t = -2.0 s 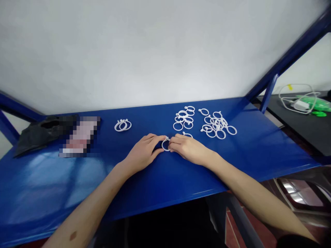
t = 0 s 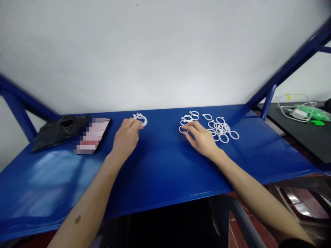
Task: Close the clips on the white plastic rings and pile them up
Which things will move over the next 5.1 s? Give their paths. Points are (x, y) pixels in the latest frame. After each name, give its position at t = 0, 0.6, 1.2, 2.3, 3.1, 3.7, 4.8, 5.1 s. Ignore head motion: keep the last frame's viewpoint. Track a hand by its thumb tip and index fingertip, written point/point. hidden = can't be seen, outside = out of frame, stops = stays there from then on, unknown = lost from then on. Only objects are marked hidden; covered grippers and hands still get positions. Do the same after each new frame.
white plastic ring: (141, 121) (129, 127) (132, 127) stops
white plastic ring: (140, 121) (127, 127) hidden (128, 140) stops
white plastic ring: (193, 129) (193, 130) (187, 139) (173, 138) (168, 143) (169, 144) (168, 143) (167, 141)
left hand: (141, 127)/(143, 127) (132, 130)/(130, 133) (136, 132)/(133, 130) (165, 143)/(165, 141) (162, 147)/(168, 139) (165, 148)/(167, 141) (168, 148)/(165, 148) (169, 149)/(166, 150)
right hand: (185, 133)/(182, 128) (192, 133)/(191, 134) (189, 142)/(190, 145) (171, 144)/(173, 143) (172, 148)/(171, 147) (171, 148)/(172, 148) (170, 147)/(171, 150) (171, 146)/(168, 149)

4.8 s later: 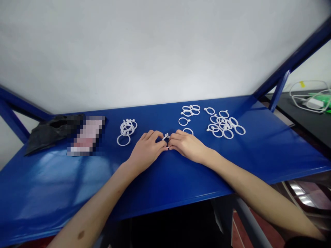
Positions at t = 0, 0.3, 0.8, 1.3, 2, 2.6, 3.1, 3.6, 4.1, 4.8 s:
white plastic ring: (167, 141) (166, 140) (159, 134) (163, 135) (165, 140) (167, 137) (165, 135) (133, 126) hidden hidden
white plastic ring: (183, 121) (183, 121) (181, 124) (167, 139) (167, 142) (170, 138) (167, 136) (134, 127) hidden hidden
white plastic ring: (218, 133) (218, 133) (218, 133) (218, 133) (218, 133) (218, 133) (218, 133) (218, 133) (204, 131) (206, 135)
left hand: (167, 146)/(164, 147) (168, 147)/(164, 148) (161, 140)/(162, 141) (164, 143)/(166, 142) (165, 148)/(164, 149) (164, 142)/(164, 146) (166, 144)/(165, 144) (140, 132)/(138, 131) (144, 128)/(136, 119) (139, 131)/(138, 117)
right hand: (169, 146)/(170, 149) (170, 145)/(167, 148) (180, 127)/(180, 126) (177, 139)/(171, 142) (167, 149)/(169, 145) (170, 140)/(170, 141) (169, 140)/(170, 142) (210, 118)/(214, 119) (199, 128)/(201, 127) (205, 120)/(209, 125)

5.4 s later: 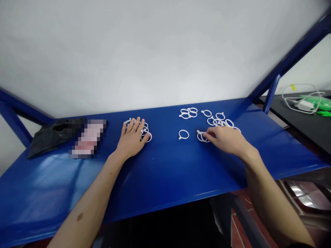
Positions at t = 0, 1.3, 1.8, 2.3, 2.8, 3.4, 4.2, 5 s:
white plastic ring: (184, 134) (166, 146) (167, 146) (168, 146) (171, 148) (173, 143) (169, 139) (131, 128)
white plastic ring: (202, 136) (167, 147) (168, 146) (168, 147) (172, 150) (173, 144) (169, 140) (132, 129)
white plastic ring: (206, 136) (168, 147) (169, 146) (170, 147) (173, 149) (174, 143) (170, 139) (134, 128)
left hand: (148, 133)/(143, 120) (168, 152)/(169, 139) (168, 152)/(168, 138) (164, 147)/(168, 139) (166, 147)/(173, 138) (172, 152)/(172, 151) (167, 145)/(167, 149) (139, 129)/(135, 127)
right hand: (205, 133)/(209, 138) (169, 153)/(171, 151) (171, 152)/(171, 151) (169, 154)/(172, 152) (176, 153)/(174, 155) (176, 148)/(176, 149) (174, 147)/(171, 146) (203, 128)/(209, 117)

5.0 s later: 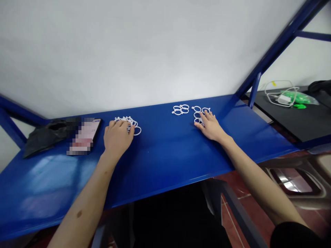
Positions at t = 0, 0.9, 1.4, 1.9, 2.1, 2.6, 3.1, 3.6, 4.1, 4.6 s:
white plastic ring: hidden hidden hidden hidden hidden (203, 120) (182, 122) (167, 131) (166, 133) (165, 134)
white plastic ring: hidden hidden hidden hidden hidden hidden (184, 122) (173, 122) (168, 130) (166, 134)
white plastic ring: hidden (200, 132) (199, 135) (197, 135) (199, 135) (186, 122) stops
white plastic ring: hidden (142, 136) (125, 143) hidden hidden hidden (124, 143) stops
left hand: (133, 125)/(130, 124) (142, 131)/(135, 120) (124, 130)/(132, 122) (143, 130)/(142, 118) (145, 133)/(146, 125) (141, 135)/(144, 130) (170, 137)/(172, 131) (166, 137)/(171, 135) (168, 139)/(164, 137) (165, 140)/(166, 131)
right hand: (195, 123)/(200, 112) (202, 140)/(203, 134) (201, 141)/(199, 140) (200, 142)/(199, 135) (202, 142)/(200, 143) (202, 124)/(200, 122) (185, 125)/(184, 126) (176, 120)/(173, 127) (170, 135)/(167, 135) (168, 139)/(165, 139)

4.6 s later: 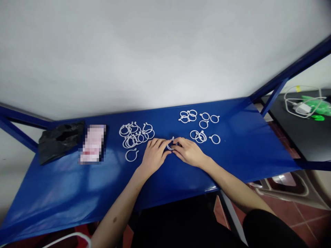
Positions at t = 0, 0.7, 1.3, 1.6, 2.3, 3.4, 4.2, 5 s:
white plastic ring: (202, 137) (202, 137) hidden hidden (172, 143) stops
left hand: (170, 151)/(171, 141) (170, 149)/(171, 148) (171, 150)/(172, 149) (170, 149)/(170, 148) (170, 148)/(168, 147) (168, 148)/(171, 146) (166, 147)/(173, 147) (169, 147)/(170, 146)
right hand: (174, 151)/(171, 149) (204, 144)/(203, 140) (196, 135)/(197, 136) (190, 136)/(193, 138) (175, 148)/(173, 149) (178, 141)/(174, 139) (172, 133)/(170, 137) (175, 146)/(172, 147)

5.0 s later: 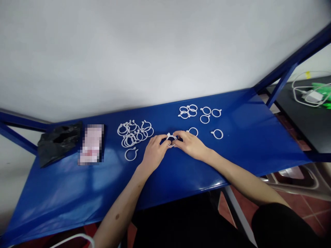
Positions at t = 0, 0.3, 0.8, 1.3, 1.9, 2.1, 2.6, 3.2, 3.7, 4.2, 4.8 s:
white plastic ring: (171, 141) (172, 141) (172, 142) (171, 144) (173, 144) (173, 144) (174, 147) (173, 151) (173, 146) (171, 143) (136, 134)
white plastic ring: (172, 141) (173, 141) (173, 143) (172, 145) (173, 145) (174, 145) (174, 148) (173, 151) (174, 146) (172, 143) (137, 134)
white plastic ring: (172, 139) (173, 139) (173, 142) (172, 143) (174, 144) (174, 143) (175, 146) (174, 151) (175, 146) (173, 143) (138, 134)
left hand: (170, 145)/(171, 143) (170, 146)/(172, 142) (171, 147)/(170, 146) (169, 147)/(169, 147) (172, 148)/(171, 148) (170, 145)/(170, 146) (174, 152)/(172, 152) (177, 156)/(173, 158) (174, 151)/(171, 158) (167, 149)/(172, 150) (143, 136)/(140, 137)
right hand: (175, 143)/(173, 144) (176, 143)/(174, 144) (174, 146)/(174, 145) (174, 150)/(173, 150) (176, 148)/(176, 149) (176, 148)/(176, 149) (178, 152)/(178, 154) (178, 154)/(181, 156) (177, 150)/(180, 152) (180, 152)/(172, 148) (198, 124)/(195, 120)

